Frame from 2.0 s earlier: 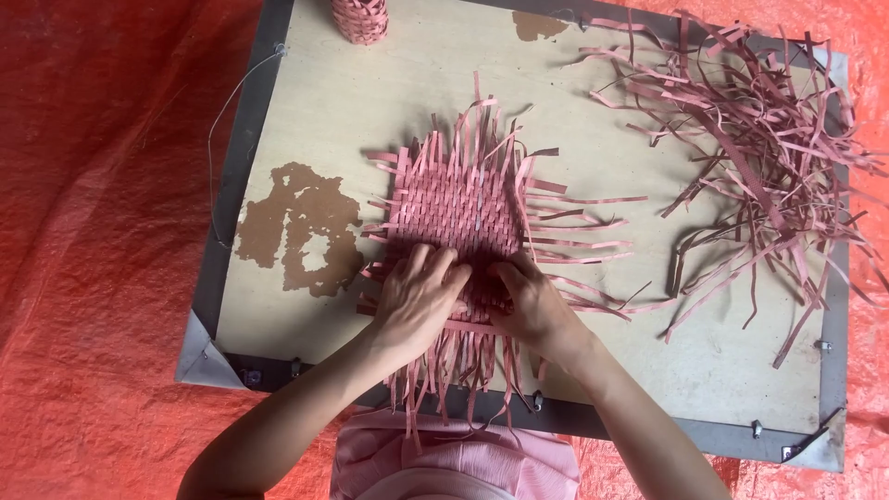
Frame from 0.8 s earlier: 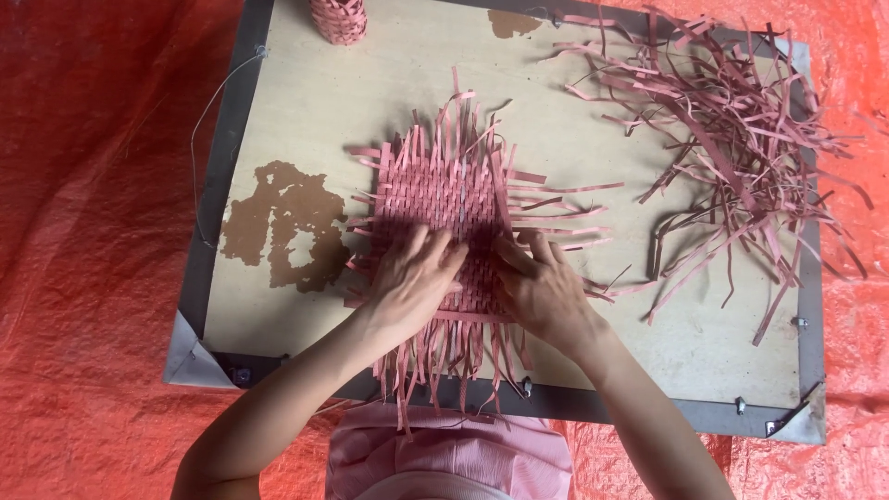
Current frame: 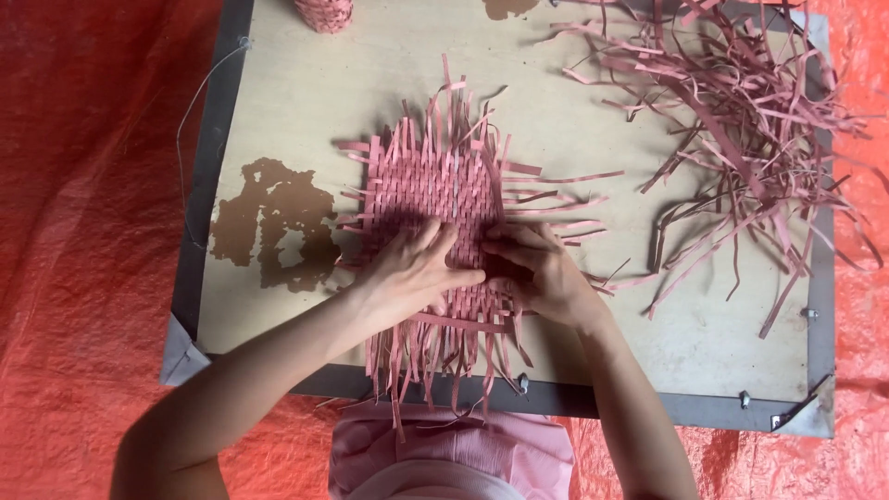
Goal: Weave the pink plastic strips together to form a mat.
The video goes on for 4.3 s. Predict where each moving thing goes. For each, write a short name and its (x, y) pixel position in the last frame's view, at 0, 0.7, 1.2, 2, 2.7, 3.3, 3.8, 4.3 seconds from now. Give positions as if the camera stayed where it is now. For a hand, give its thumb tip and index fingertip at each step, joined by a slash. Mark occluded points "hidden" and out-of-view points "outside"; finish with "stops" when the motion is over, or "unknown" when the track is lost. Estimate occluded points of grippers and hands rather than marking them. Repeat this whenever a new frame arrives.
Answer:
left hand: (438, 317)/(476, 271) (430, 313)/(478, 265) (430, 310)/(485, 269) (434, 313)/(488, 263) (432, 315)/(488, 247) (437, 305)/(479, 237) (433, 312)/(481, 240) (429, 314)/(491, 253)
right hand: (486, 283)/(478, 247) (491, 290)/(484, 258) (498, 297)/(489, 245) (506, 295)/(497, 238) (499, 293)/(495, 237) (503, 292)/(496, 233) (496, 286)/(490, 243) (489, 283)/(491, 225)

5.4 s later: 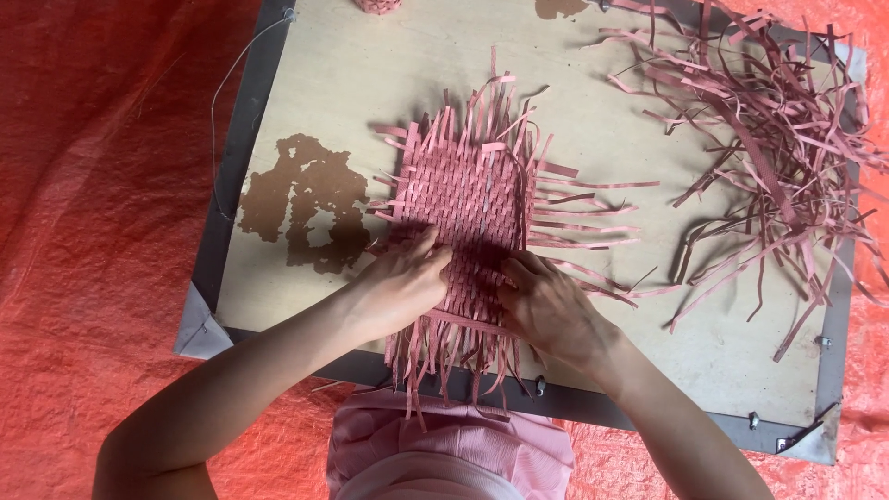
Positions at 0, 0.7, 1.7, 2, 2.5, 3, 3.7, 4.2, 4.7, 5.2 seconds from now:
short flat pink plastic strip: (444, 317) (444, 317) (444, 317) (444, 317) (444, 317) (444, 317) (444, 317) (444, 317) (484, 318) (431, 300)
left hand: (404, 292)/(413, 288) (404, 297)/(412, 293) (404, 287)/(415, 282) (403, 286)/(412, 282) (399, 288)/(407, 288) (402, 286)/(413, 283) (416, 284)/(437, 274) (491, 300)/(493, 291) (481, 296)/(486, 291) (343, 283)/(358, 266)
right hand: (509, 305)/(509, 305) (505, 302)/(510, 295) (502, 302)/(497, 295) (474, 296)/(490, 290) (481, 285)/(494, 282) (445, 301)/(473, 296) (513, 283)/(528, 282) (517, 295)/(511, 289) (522, 295)/(523, 286) (494, 316)/(506, 308)

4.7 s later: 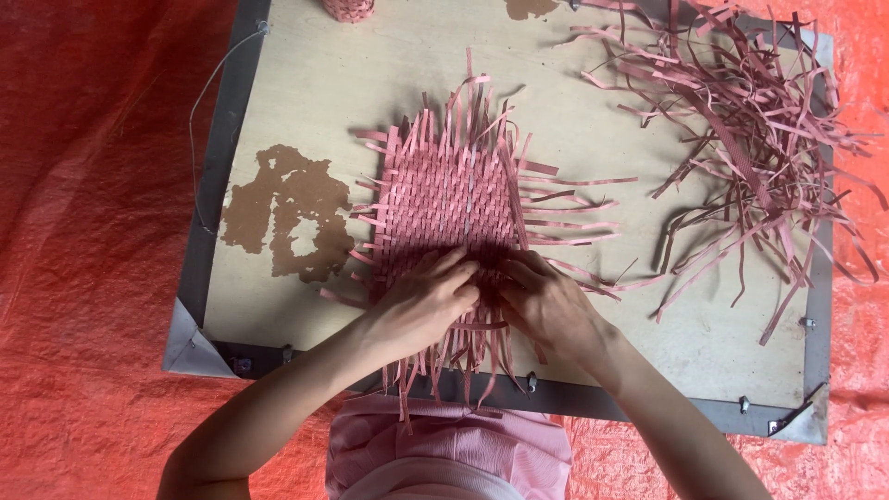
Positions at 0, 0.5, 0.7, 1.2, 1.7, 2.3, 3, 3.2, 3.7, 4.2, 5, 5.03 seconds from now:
short flat pink plastic strip: (465, 325) (399, 314) (400, 314) (431, 311) (427, 320) (426, 316) (483, 331) (508, 304) (507, 313) (487, 304) (466, 368) (464, 370)
left hand: (456, 305)/(462, 299) (312, 301)/(325, 283) (334, 301)/(339, 284) (365, 313)/(377, 306) (366, 317)/(366, 311) (366, 331)/(377, 307) (441, 322)/(443, 315) (425, 328)/(387, 291) (477, 382)/(488, 358) (460, 369)/(486, 345) (471, 365)/(499, 346) (469, 363)/(502, 346)
right hand: (497, 302)/(498, 292) (469, 324)/(481, 316) (466, 330)/(470, 320) (515, 322)/(502, 313) (514, 329)/(494, 315) (508, 332)/(491, 313) (542, 345)/(542, 334) (558, 347)/(559, 335) (548, 371)/(537, 358) (529, 378)/(523, 374) (525, 386)/(509, 379) (526, 385)/(510, 378)

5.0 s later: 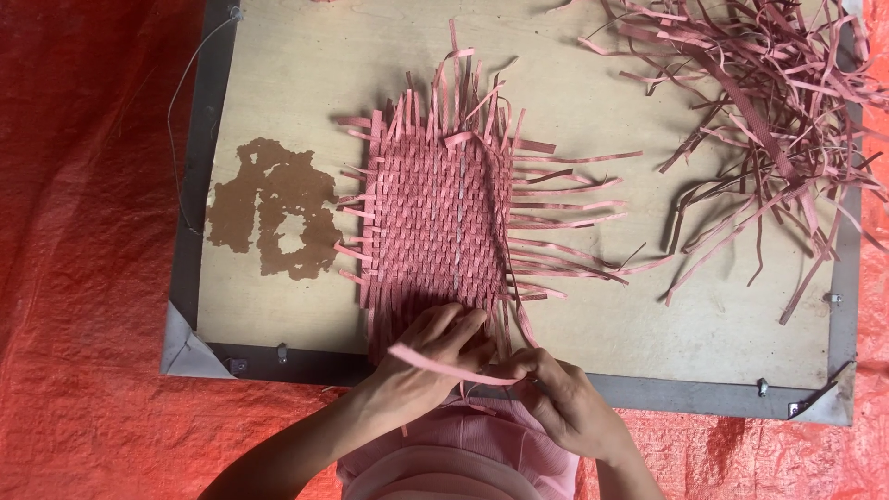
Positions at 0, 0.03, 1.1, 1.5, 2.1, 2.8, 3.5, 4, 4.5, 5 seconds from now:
short flat pink plastic strip: (454, 371) (452, 374) (425, 376) (437, 383) (439, 388) (467, 346) (501, 284) (470, 311) (445, 380) (452, 386)
left hand: (469, 361)/(497, 341) (467, 359)/(500, 341) (459, 350)/(488, 339) (463, 348)/(489, 328) (465, 359)/(479, 347) (482, 380)/(471, 356) (477, 365)/(487, 341) (480, 360)/(494, 335) (470, 353)/(471, 358) (482, 354)/(502, 343)
right hand: (522, 383)/(506, 376) (523, 382)/(507, 375) (513, 383)/(506, 377) (510, 383)/(501, 368) (512, 378)/(502, 376) (530, 371)/(521, 365) (551, 339)/(541, 333) (526, 350)/(519, 345) (520, 384)/(503, 374) (522, 384)/(511, 373)

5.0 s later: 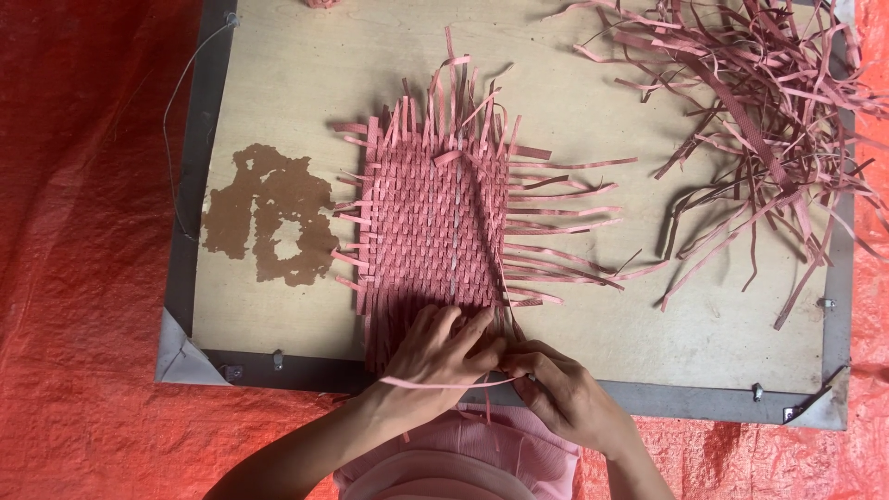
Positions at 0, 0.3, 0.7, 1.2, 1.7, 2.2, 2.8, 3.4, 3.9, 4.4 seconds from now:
short flat pink plastic strip: (449, 386) (481, 318) (511, 289) (453, 392) (436, 386) (497, 279) (481, 285) (508, 268) (517, 267) (521, 263)
left hand: (479, 354)/(499, 343) (482, 353)/(487, 336) (492, 371)/(491, 330) (477, 359)/(480, 353) (474, 358)/(484, 345) (464, 347)/(491, 333) (469, 332)/(498, 328) (482, 339)/(486, 328) (487, 337)/(499, 320) (478, 327)/(496, 326)
right hand: (518, 383)/(508, 372) (531, 359)/(523, 356) (538, 351)/(533, 347) (523, 377)/(508, 373) (515, 386)/(500, 382) (540, 336)/(533, 335) (538, 340)/(531, 344) (542, 334)/(537, 341) stops

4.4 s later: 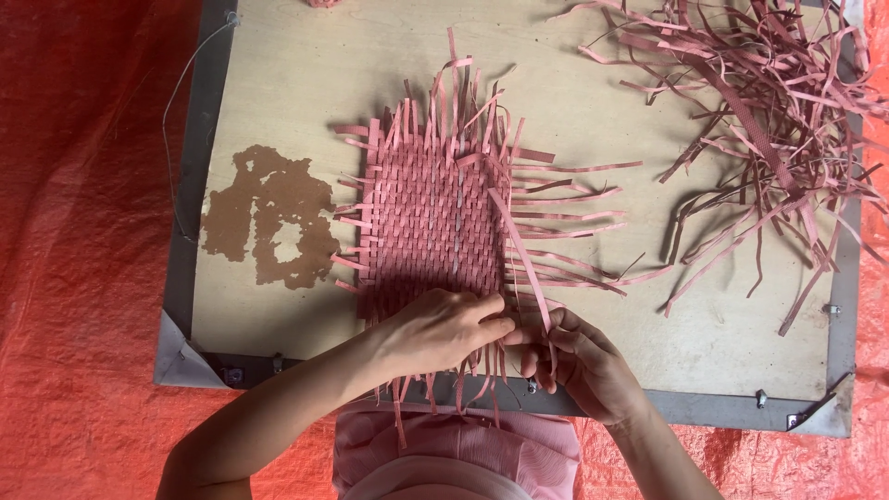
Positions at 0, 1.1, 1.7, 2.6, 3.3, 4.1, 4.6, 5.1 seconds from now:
short flat pink plastic strip: (524, 261) (433, 363) (512, 318) (477, 313) (474, 304) (523, 271) (527, 272) (428, 327)
left hand: (480, 325)/(498, 325) (500, 308)/(484, 317) (504, 325)/(493, 312) (451, 327)/(466, 307) (488, 384)/(477, 391) (472, 369)/(471, 354) (477, 356)/(481, 355) (475, 288)/(479, 289)
right hand: (550, 333)/(543, 334) (517, 354)/(510, 341) (500, 320)/(502, 321) (489, 329)/(480, 310) (482, 322)/(480, 312) (489, 317)/(485, 313) (494, 317)/(490, 312) (476, 324)/(479, 307)

